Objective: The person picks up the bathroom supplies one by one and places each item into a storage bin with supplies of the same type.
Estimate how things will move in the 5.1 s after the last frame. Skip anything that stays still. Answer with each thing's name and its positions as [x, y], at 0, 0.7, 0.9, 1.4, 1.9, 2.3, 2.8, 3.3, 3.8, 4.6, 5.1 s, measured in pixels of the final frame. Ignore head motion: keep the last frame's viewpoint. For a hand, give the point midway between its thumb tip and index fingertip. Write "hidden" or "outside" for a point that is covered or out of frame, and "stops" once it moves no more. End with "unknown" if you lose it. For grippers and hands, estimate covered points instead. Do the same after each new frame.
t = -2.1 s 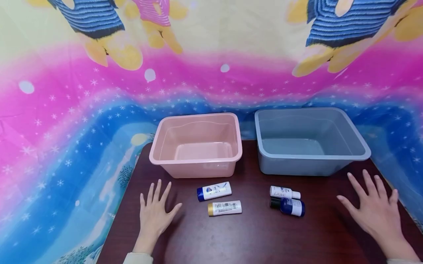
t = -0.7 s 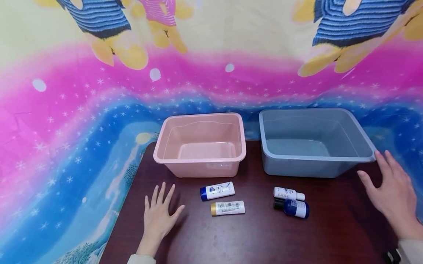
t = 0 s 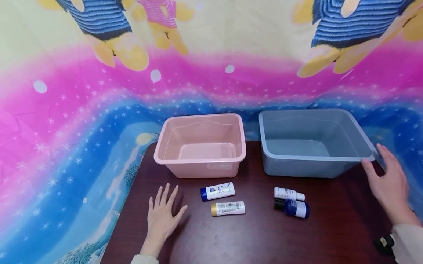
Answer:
left hand: [184, 197] [185, 199] [186, 199] [193, 201] [200, 203] [211, 203] [227, 205] [239, 206] [253, 209] [272, 215] [289, 218]

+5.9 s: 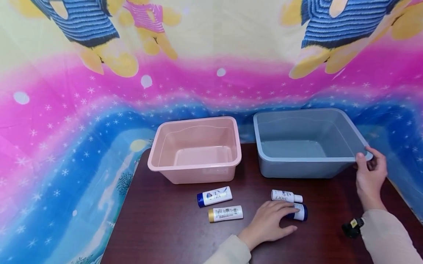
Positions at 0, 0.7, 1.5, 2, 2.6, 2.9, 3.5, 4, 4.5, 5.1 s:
dark blue bottle with white label: [293, 211] [292, 211] [293, 211] [293, 211] [295, 214] [297, 212] [299, 213] [301, 213] [303, 213] [296, 200]
left hand: [301, 220] [306, 212] [302, 212] [302, 212] [305, 214] [307, 213] [309, 213] [311, 214] [314, 212] [308, 200]

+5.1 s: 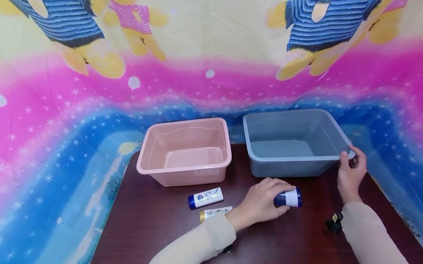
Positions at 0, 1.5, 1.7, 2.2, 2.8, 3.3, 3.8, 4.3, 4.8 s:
dark blue bottle with white label: [284, 199] [287, 163] [287, 161] [282, 152] [283, 145] [284, 142] [285, 142] [283, 145] [283, 147]
left hand: [295, 198] [297, 164] [297, 161] [293, 153] [293, 145] [294, 143] [293, 144] [291, 147] [290, 149]

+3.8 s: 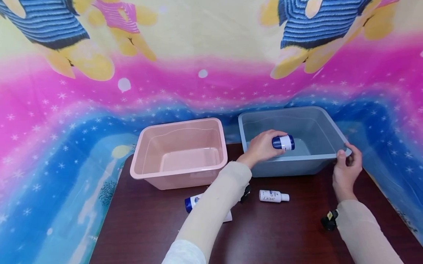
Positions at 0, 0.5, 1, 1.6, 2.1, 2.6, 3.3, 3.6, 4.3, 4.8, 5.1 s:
dark blue bottle with white label: [280, 143] [279, 146] [279, 148] [270, 156] stops
left hand: [289, 143] [287, 147] [287, 148] [287, 144] [288, 140] [289, 153] [289, 176] [285, 184] [283, 195] stops

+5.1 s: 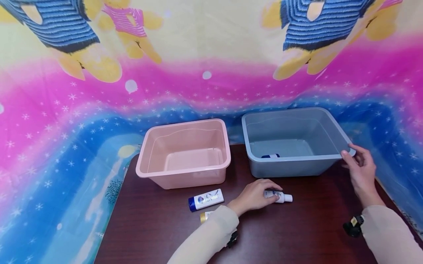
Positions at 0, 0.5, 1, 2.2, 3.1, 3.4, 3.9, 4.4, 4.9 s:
small white Dove bottle: [277, 197] [277, 197] [278, 197] [279, 196] [280, 194] [282, 192] [283, 190] [289, 190] [293, 187]
left hand: [283, 194] [284, 193] [284, 192] [286, 198] [288, 195] [290, 193] [291, 190] [297, 190] [302, 188]

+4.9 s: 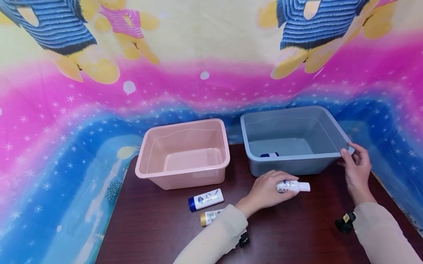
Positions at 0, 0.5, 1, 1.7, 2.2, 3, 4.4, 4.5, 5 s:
small white Dove bottle: [292, 186] [296, 178] [295, 167] [294, 153] [294, 148] [283, 143] [272, 139] stops
left hand: [301, 187] [304, 178] [303, 167] [302, 152] [301, 147] [290, 143] [278, 140] stops

